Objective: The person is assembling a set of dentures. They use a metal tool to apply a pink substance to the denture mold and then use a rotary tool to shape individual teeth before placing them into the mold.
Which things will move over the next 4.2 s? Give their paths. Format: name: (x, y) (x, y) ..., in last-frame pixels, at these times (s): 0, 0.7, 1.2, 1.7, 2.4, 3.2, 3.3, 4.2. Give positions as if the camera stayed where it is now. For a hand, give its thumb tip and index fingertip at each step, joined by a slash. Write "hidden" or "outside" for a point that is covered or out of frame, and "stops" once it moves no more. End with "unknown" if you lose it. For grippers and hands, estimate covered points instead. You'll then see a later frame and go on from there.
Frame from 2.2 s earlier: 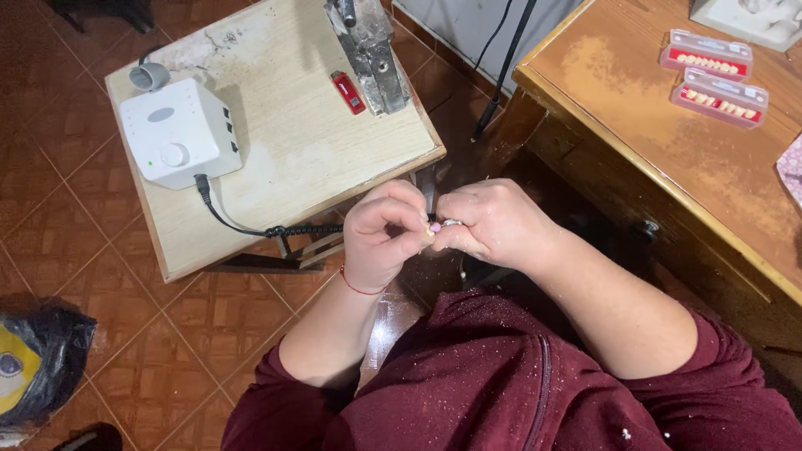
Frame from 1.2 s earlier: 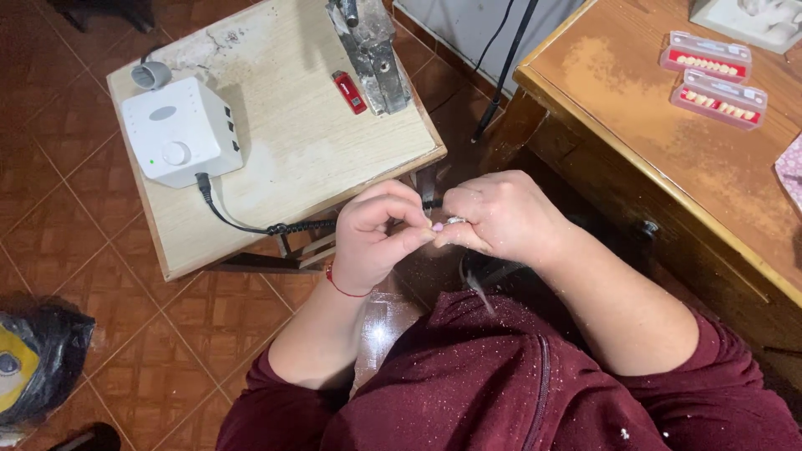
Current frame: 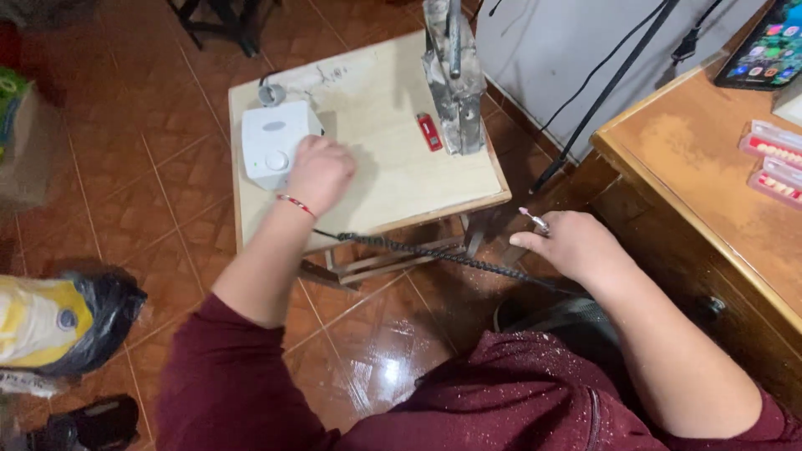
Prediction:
dark rotary tool handpiece: (566, 243) (506, 216) (347, 174) hidden hidden hidden hidden hidden
left hand: (351, 176)/(350, 177) (481, 275)/(477, 273) (353, 199)/(352, 192) (522, 167)/(518, 158) (732, 196)/(719, 188) outside outside outside
right hand: (513, 240)/(545, 238) (487, 177)/(488, 177) (527, 277)/(527, 267) outside outside outside outside outside

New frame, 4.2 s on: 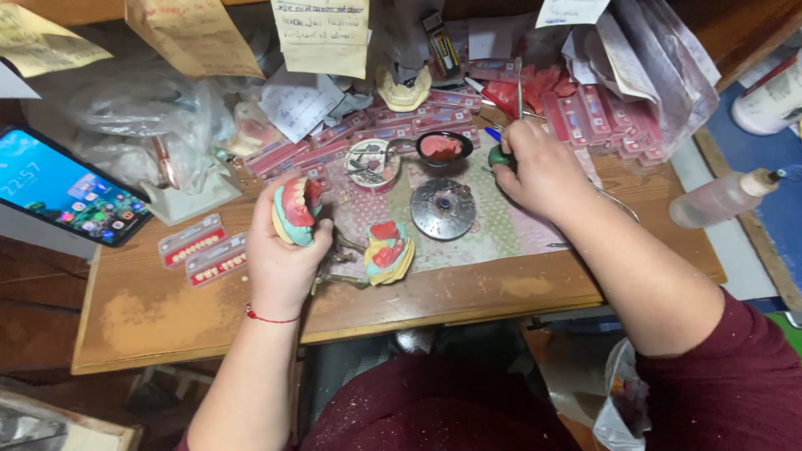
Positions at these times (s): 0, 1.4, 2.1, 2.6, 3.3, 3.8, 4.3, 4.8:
hinged articulator with denture molds: (332, 241) (337, 226) stops
metal wax spatula: (520, 113) (512, 209) (523, 178) (452, 258) (462, 272) (463, 267) (462, 267) (460, 274)
right hand: (503, 167)/(512, 147) (523, 200)/(502, 198) (529, 170)/(512, 169) (464, 261)/(450, 253) (458, 277)/(448, 267) (463, 270)/(452, 258) (461, 270)/(452, 256) (456, 281)/(449, 268)

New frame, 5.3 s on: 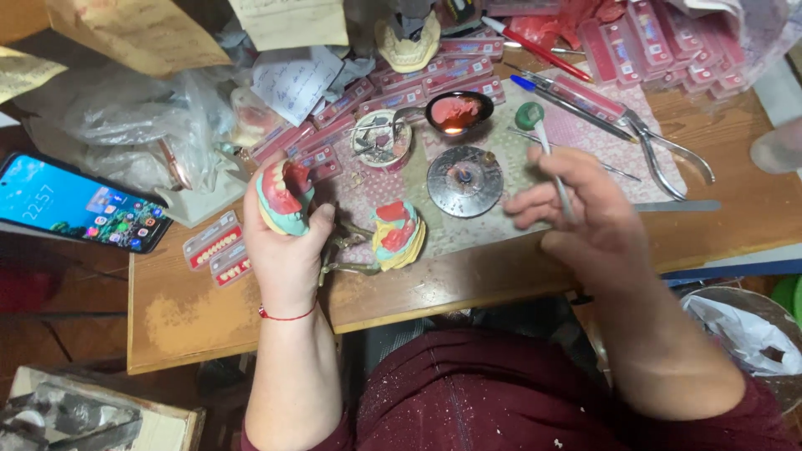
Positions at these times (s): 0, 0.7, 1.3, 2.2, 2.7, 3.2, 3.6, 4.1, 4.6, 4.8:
hinged articulator with denture molds: (336, 228) (344, 226) (341, 232) (360, 223) (358, 224) (352, 227) (355, 229) (355, 226) (345, 228) (343, 229)
metal wax spatula: (553, 169) (541, 187) stops
left hand: (330, 210)/(282, 158) (340, 207)/(307, 145) (343, 217)/(301, 152) (261, 279)/(257, 273) (270, 277)/(253, 279) (322, 285)/(305, 291) (312, 295)/(309, 283) (333, 297)/(330, 296) (390, 280)/(385, 273) (385, 283)/(384, 274)
right hand: (552, 221)/(543, 174) (507, 223)/(503, 218) (406, 291)/(390, 202) (401, 277)/(384, 198) (401, 276)/(382, 199) (396, 277)/(379, 209) (395, 279)/(380, 211) (397, 275)/(383, 205) (397, 279)/(382, 204) (390, 286)/(381, 206)

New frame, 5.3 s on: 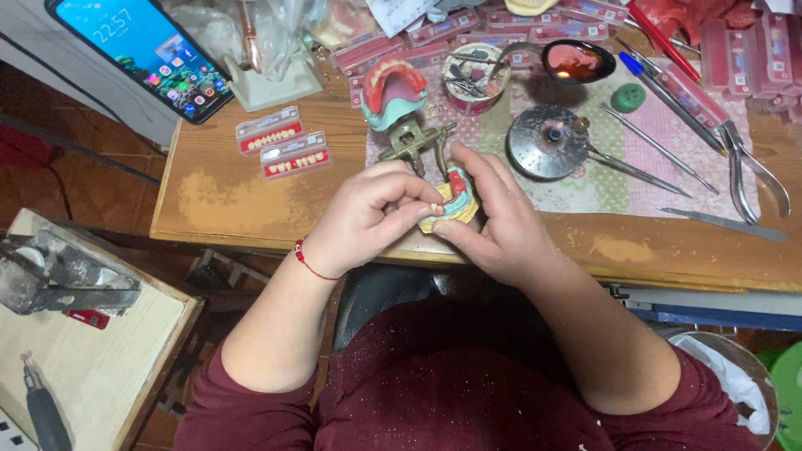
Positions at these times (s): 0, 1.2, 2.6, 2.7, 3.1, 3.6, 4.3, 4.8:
single small denture tooth: (437, 209) (426, 211) (425, 212) (425, 212) (425, 213) (420, 215) stops
left hand: (425, 209)/(433, 201) (416, 212)/(420, 205) (414, 215)/(416, 213) (414, 216)/(414, 212) (413, 216)/(415, 211) (407, 217)/(413, 205) (403, 219)/(400, 212) (400, 218)/(403, 210)
right hand: (436, 230)/(457, 149) (433, 238)/(460, 144) (428, 240)/(454, 146) (428, 240)/(454, 146) (429, 237)/(454, 146) (423, 249)/(452, 150) stops

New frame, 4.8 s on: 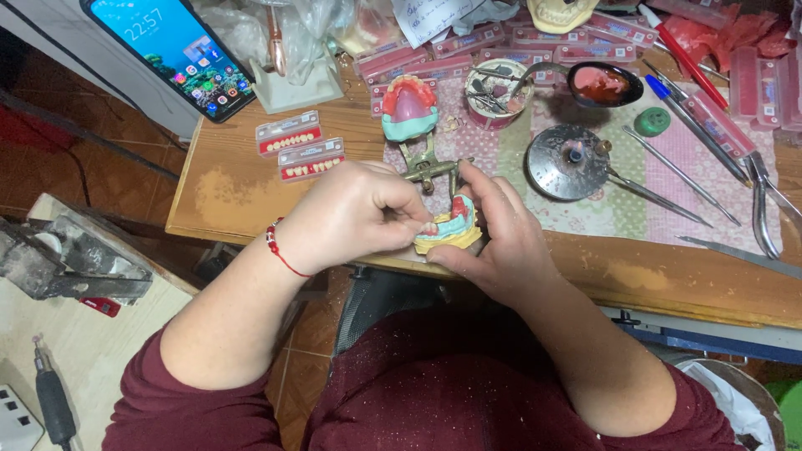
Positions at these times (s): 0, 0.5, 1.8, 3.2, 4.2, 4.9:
hinged articulator with denture molds: (429, 169) (428, 169) (422, 167) (417, 177) (318, 231) (384, 276)
metal wax spatula: (655, 198) (655, 198) (655, 198) (622, 189) hidden hidden
left hand: (413, 230)/(416, 222) (420, 236)/(426, 223) (414, 234)/(423, 221) (401, 160)/(358, 88) (291, 195)/(239, 147) (380, 182)/(361, 118)
right hand: (430, 260)/(466, 165) (431, 260)/(465, 167) (425, 257)/(461, 163) (620, 216)/(632, 201) (521, 294)/(537, 272) (588, 326)/(633, 287)

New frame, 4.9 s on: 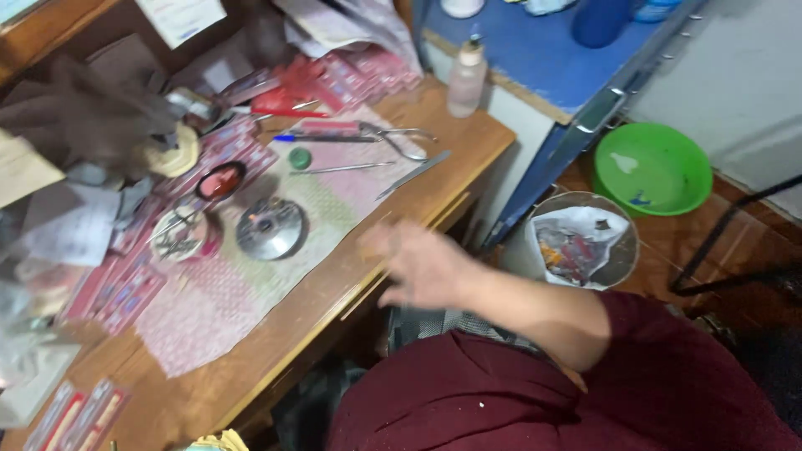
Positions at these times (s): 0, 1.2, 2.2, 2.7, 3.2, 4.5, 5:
hinged articulator with denture molds: (215, 442) (219, 314) (217, 327) (215, 326) (216, 334) stops
metal wax spatula: hidden (290, 213) (278, 212) (283, 211) (216, 283) (193, 309) (184, 319)
left hand: (122, 394)/(53, 373) (190, 281)/(148, 255) (205, 288)/(180, 268) (200, 292)/(172, 262) (201, 298)/(175, 273) (193, 307)/(171, 284) (191, 307)/(168, 284)
right hand: (383, 299)/(375, 252) (298, 208)/(288, 205) (304, 197)/(286, 206) (308, 198)/(291, 207) (240, 281)/(247, 272) (219, 302)/(233, 292) (207, 312)/(220, 302)

